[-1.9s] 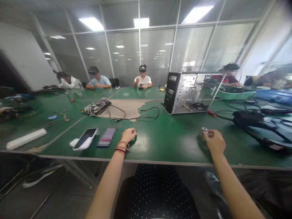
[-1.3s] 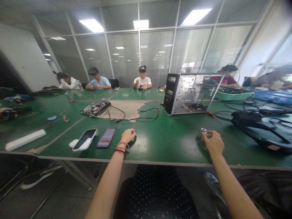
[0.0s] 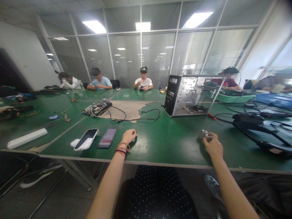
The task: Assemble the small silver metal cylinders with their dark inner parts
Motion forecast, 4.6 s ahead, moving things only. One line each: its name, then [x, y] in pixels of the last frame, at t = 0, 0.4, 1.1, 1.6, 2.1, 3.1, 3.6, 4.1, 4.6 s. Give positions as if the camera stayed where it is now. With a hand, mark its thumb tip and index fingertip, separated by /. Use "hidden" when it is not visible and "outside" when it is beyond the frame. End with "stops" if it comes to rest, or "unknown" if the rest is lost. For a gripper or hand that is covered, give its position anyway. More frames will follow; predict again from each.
small silver metal cylinder: [209, 137] [209, 137] [202, 132] [167, 123] [155, 126] [153, 127] stops
left hand: [136, 134]/[136, 135] [136, 134]/[136, 135] [136, 133]/[136, 135] [140, 129]/[140, 130] [153, 127]/[153, 123] [152, 125]/[152, 124] [150, 123]/[151, 122] [150, 122]/[151, 123] [149, 124]/[151, 125]
right hand: [205, 138]/[209, 135] [205, 138]/[209, 135] [199, 132]/[204, 128] [167, 125]/[167, 119] [155, 129]/[155, 122] [154, 129]/[155, 123] [158, 125]/[154, 125] [158, 125]/[154, 124] [155, 130]/[153, 123]

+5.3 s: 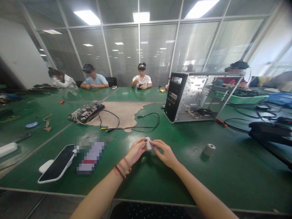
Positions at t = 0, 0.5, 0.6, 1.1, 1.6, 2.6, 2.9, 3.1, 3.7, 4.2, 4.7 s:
small silver metal cylinder: [148, 144] [149, 143] [149, 143] [150, 144] [150, 146] [151, 148] [152, 148] [152, 149] stops
left hand: [146, 141]/[147, 139] [150, 145]/[148, 138] [151, 146]/[150, 139] [150, 148]/[152, 141] [150, 149]/[153, 142] [154, 152]/[154, 146] [154, 152]/[154, 146] [154, 152]/[154, 147] [147, 142]/[148, 142] [143, 139]/[144, 140] [140, 138]/[142, 139]
right hand: [156, 149]/[150, 142] [157, 149]/[152, 144] [157, 149]/[152, 144] [157, 149]/[153, 147] [157, 149]/[154, 148] [154, 147]/[152, 147] [156, 144]/[153, 144] [159, 143]/[156, 141] [158, 151]/[156, 151] [159, 152]/[155, 152] [158, 154]/[155, 151]

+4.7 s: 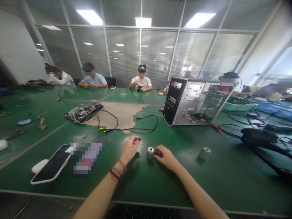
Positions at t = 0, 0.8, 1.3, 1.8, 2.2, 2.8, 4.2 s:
small silver metal cylinder: [151, 153] [169, 145] [231, 172] [227, 169] stops
right hand: [157, 156]/[154, 153] [167, 149]/[168, 140] [223, 170]/[230, 166] [199, 155]/[205, 147] [156, 156]/[155, 157] [245, 171]/[241, 166] [199, 150]/[206, 144]

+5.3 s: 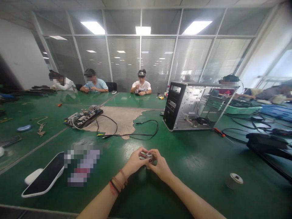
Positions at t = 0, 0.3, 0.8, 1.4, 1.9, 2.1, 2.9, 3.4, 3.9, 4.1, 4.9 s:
left hand: [150, 161]/[150, 154] [149, 155]/[149, 153] [146, 152]/[148, 152] [145, 150]/[148, 152] [145, 150]/[147, 153] [146, 151]/[145, 155] [149, 157]/[146, 152] [152, 161]/[149, 155] stops
right hand: [147, 164]/[149, 153] [148, 165]/[150, 150] [154, 159]/[149, 150] [152, 159]/[148, 151] [154, 156]/[148, 153] [154, 155]/[147, 153] [153, 157]/[147, 153] [152, 163]/[148, 155] [154, 163]/[151, 153] stops

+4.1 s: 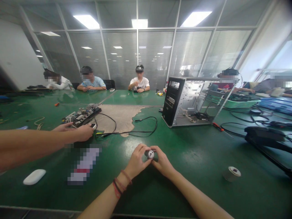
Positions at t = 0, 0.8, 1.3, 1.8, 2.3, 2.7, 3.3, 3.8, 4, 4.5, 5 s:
small silver metal cylinder: [151, 155] [149, 154] [149, 154] [148, 155] [148, 158] [148, 158] [148, 158] [149, 157] [157, 150] [209, 144] hidden
left hand: [150, 158]/[152, 151] [150, 158]/[151, 152] [150, 158]/[150, 152] [150, 159]/[149, 154] [147, 155]/[146, 149] [139, 148]/[142, 146] [136, 148]/[139, 146] stops
right hand: [153, 160]/[149, 151] [153, 158]/[150, 150] [152, 162]/[149, 153] [151, 156]/[148, 152] [150, 153]/[148, 153] [155, 154]/[154, 155] [153, 161]/[151, 152] [148, 163]/[146, 154] [155, 155]/[155, 148] [205, 143]/[210, 141] [196, 141]/[203, 136]

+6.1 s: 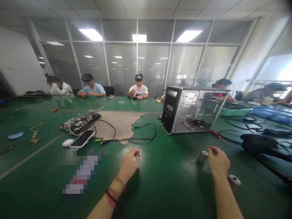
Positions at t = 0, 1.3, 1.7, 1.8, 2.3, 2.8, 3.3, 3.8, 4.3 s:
small silver metal cylinder: [233, 182] [233, 182] [232, 181] [231, 181] [217, 172] [150, 162] stops

